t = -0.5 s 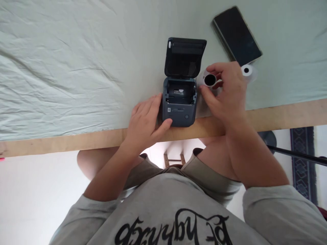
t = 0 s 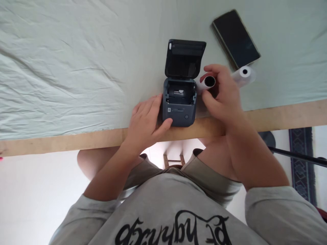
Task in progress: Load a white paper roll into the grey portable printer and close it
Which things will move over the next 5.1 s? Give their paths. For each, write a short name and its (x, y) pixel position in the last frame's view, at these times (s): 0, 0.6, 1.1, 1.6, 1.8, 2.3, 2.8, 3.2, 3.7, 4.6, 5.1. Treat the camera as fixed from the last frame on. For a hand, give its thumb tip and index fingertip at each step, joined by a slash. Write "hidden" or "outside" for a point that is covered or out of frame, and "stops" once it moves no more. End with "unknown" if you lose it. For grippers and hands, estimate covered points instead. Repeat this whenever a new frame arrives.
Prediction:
white paper roll with wide black core: (206, 83) (204, 82) (205, 79) (206, 83) (188, 90) (185, 83) (180, 96) (179, 100) (180, 102) hidden hidden
left hand: (170, 118)/(163, 96) (170, 118)/(163, 95) (170, 118)/(163, 95) (170, 118)/(163, 95) (171, 118)/(163, 96) (171, 119)/(163, 96) (169, 114)/(163, 93) (176, 110)/(166, 86) (174, 112)/(166, 88) (184, 126)/(178, 93) (183, 126)/(177, 93)
right hand: (198, 92)/(199, 72) (197, 92)/(195, 74) (201, 87)/(205, 62) (192, 100)/(200, 60) (183, 99)/(183, 83) (182, 90)/(182, 88) (185, 102)/(185, 107) (185, 116)/(186, 117) (199, 84)/(205, 58) (182, 97)/(184, 82) (182, 98)/(182, 83)

